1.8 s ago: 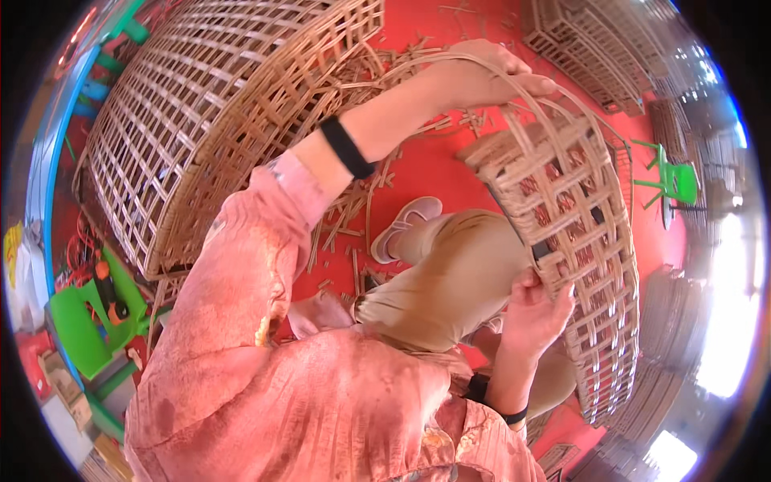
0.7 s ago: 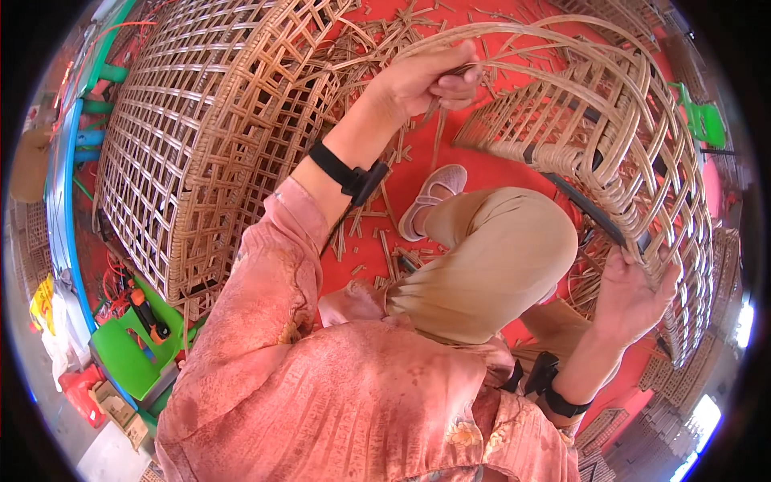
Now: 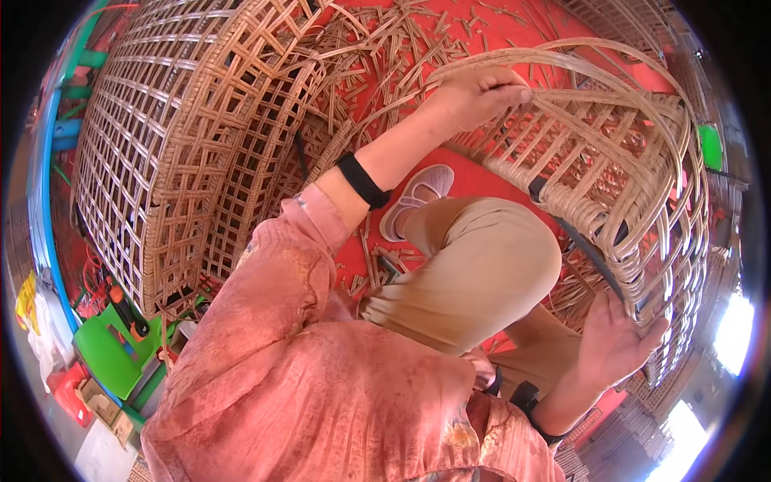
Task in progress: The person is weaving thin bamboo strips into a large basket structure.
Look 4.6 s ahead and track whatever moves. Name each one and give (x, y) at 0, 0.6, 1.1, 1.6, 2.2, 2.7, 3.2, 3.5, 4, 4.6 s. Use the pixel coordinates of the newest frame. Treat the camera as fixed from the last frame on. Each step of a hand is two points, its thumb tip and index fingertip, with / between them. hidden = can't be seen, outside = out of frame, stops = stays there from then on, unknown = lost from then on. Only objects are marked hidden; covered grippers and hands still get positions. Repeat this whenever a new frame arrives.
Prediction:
woven basket with dark metal frame: (626, 205) (610, 185) (594, 236) (608, 248) (604, 326) (579, 343) (577, 325) (624, 303) (671, 299) (666, 302)
bunch of thin bamboo weaving strips: (542, 84) (519, 85) (510, 221) (457, 83) (436, 140) (397, 167) (385, 135) (463, 188) (524, 35) hidden
left hand: (525, 100)/(523, 103) (448, 126)/(443, 126) (427, 125)/(422, 124) (376, 134)/(368, 130) (591, 151)/(566, 146) (534, 137)/(517, 139) (497, 82)/(471, 69) (535, 211)/(533, 121) (555, 196)/(630, 138) (561, 181)/(612, 164)
right hand: (662, 321)/(658, 281) (665, 335)/(662, 283) (601, 363)/(598, 349) (621, 356)/(612, 316) (577, 360)/(564, 334) (547, 369)/(536, 342) (552, 361)/(541, 332) (606, 313)/(589, 292) (613, 241)/(675, 214) (598, 221)/(635, 208)

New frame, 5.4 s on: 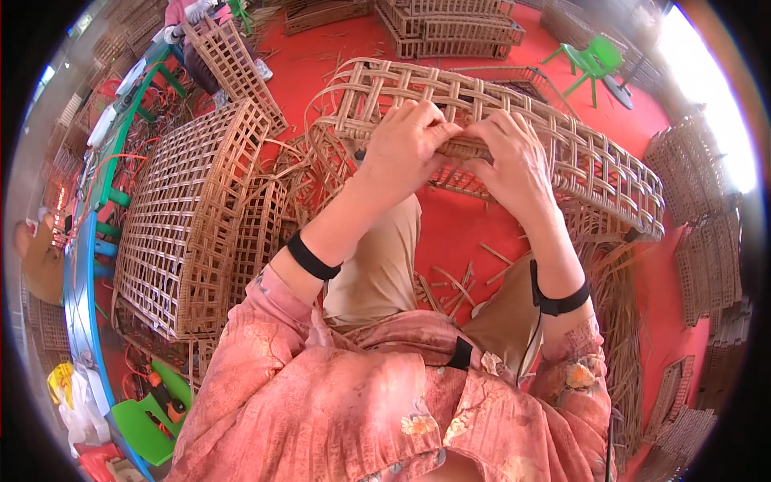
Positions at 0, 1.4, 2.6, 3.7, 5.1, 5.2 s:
woven basket with dark metal frame: (506, 139) (514, 174) (530, 185) (539, 192) (550, 225) (555, 230)
left hand: (442, 159)/(458, 131) (470, 210)/(476, 177) (497, 222)/(516, 202) (524, 229)/(557, 213) (537, 267)/(560, 258) (538, 270)/(561, 260)
right hand: (471, 163)/(471, 133) (526, 219)/(527, 180) (558, 244)/(569, 220) (584, 254)/(599, 236) (653, 326)/(645, 317) (654, 330)/(646, 320)

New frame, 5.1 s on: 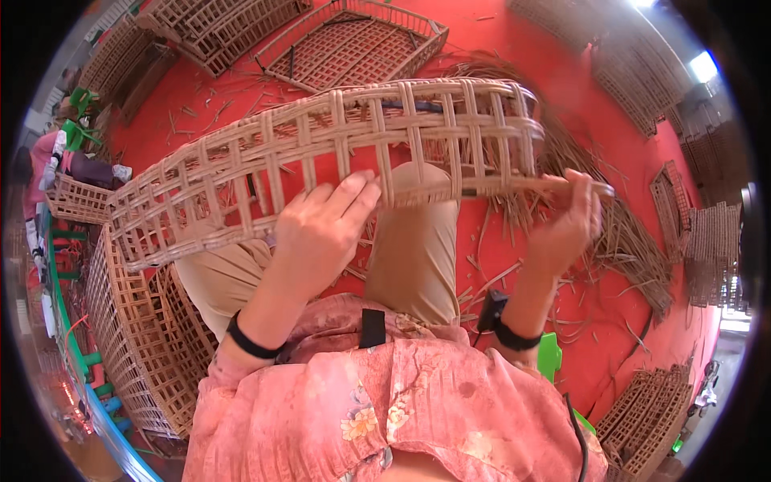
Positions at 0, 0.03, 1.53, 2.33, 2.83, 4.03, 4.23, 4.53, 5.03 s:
woven basket with dark metal frame: (331, 157) (336, 159) (325, 132) (329, 123) (312, 91) (475, 110) (455, 111) (463, 120) (475, 184)
bunch of thin bamboo weaving strips: hidden hidden hidden hidden hidden (483, 132) (467, 121) (485, 135) (337, 229)
left hand: (352, 207)/(369, 180) (349, 211)/(365, 184) (407, 173)/(427, 147) (421, 150)/(432, 135) (351, 90)/(360, 69) (264, 282)/(278, 285) outside outside (274, 237)/(263, 227)
right hand: (582, 171)/(563, 165) (585, 175)/(566, 169) (499, 172)/(496, 146) (500, 177)/(475, 175) (466, 134)/(459, 130) (564, 149)/(552, 133) (564, 147)/(551, 133) (566, 163)/(553, 149) (565, 239)/(555, 220)

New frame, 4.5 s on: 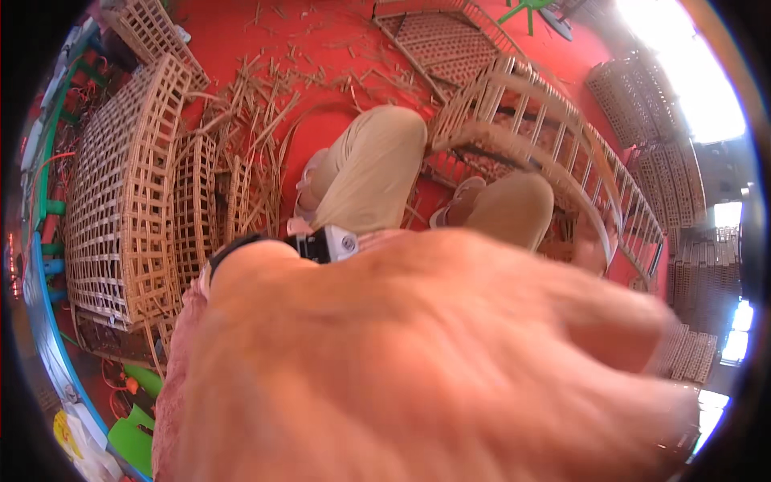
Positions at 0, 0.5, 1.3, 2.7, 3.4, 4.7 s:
woven basket with dark metal frame: (548, 151) (543, 197) (535, 205) (569, 224) (561, 231) (539, 214)
bunch of thin bamboo weaving strips: (560, 169) (540, 164) (495, 105) (512, 231) (568, 219) (602, 242)
left hand: outside (478, 141)/(475, 129) (393, 57)/(383, 66) (487, 218)/(506, 197) (590, 218)/(583, 222) (603, 233)/(581, 231)
right hand: (606, 214)/(601, 201) (592, 262)/(588, 247) (586, 275)/(569, 259) (556, 286)/(560, 246) (588, 261)/(584, 247) (615, 266)/(605, 227)

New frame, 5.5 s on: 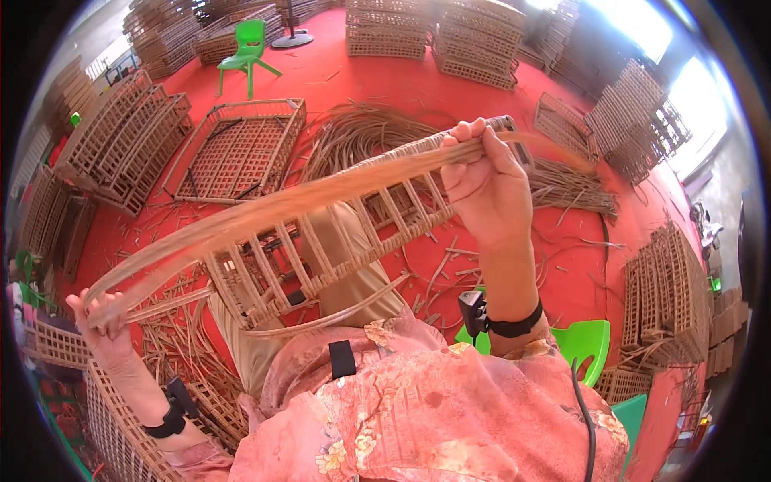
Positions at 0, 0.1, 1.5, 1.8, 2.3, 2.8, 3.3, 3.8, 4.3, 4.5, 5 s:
bunch of thin bamboo weaving strips: (307, 199) (301, 205) (146, 310) (144, 343) (160, 349) (172, 345) (167, 350) (155, 370) (154, 386) stops
left hand: (76, 287)/(99, 310) (87, 299)/(110, 323) (183, 326)/(180, 307) (228, 325)/(223, 304) (253, 324)/(246, 310) (267, 339)/(248, 318) (262, 335)/(246, 319) (259, 352)/(244, 336) (264, 385)/(248, 369) stops
right hand: (493, 134)/(484, 128) (477, 129)/(465, 123) (217, 368)/(205, 351) (221, 318)/(223, 302) (261, 295)/(260, 297) (262, 309)/(261, 305) (269, 325)/(263, 315) (277, 329)/(269, 312) (277, 364)/(271, 337) (274, 368)/(270, 340) (273, 369)/(267, 344)

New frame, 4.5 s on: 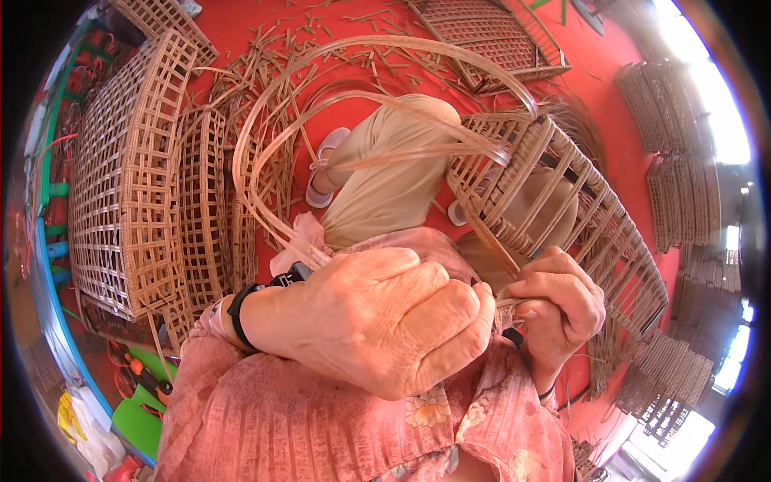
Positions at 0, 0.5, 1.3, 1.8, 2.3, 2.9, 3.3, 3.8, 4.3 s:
bunch of thin bamboo weaving strips: (251, 139) (260, 140) (307, 120) (321, 133) (290, 96) (327, 70) (358, 91) (399, 77) (419, 72)
left hand: (455, 308)/(474, 293) (451, 303)/(468, 288) (458, 227)/(466, 203) (448, 267)/(453, 239) (501, 228)/(523, 205) (521, 170)/(517, 158) (521, 169)/(525, 155) (572, 210)/(575, 195) (557, 197)/(563, 186)
right hand: (498, 313)/(514, 278) (489, 308)/(508, 278) (495, 241)/(513, 216) (485, 254)/(499, 237) (547, 232)/(548, 227) (547, 189)/(539, 181) (547, 194)/(549, 202) (593, 227)/(584, 222) (572, 224)/(559, 219)

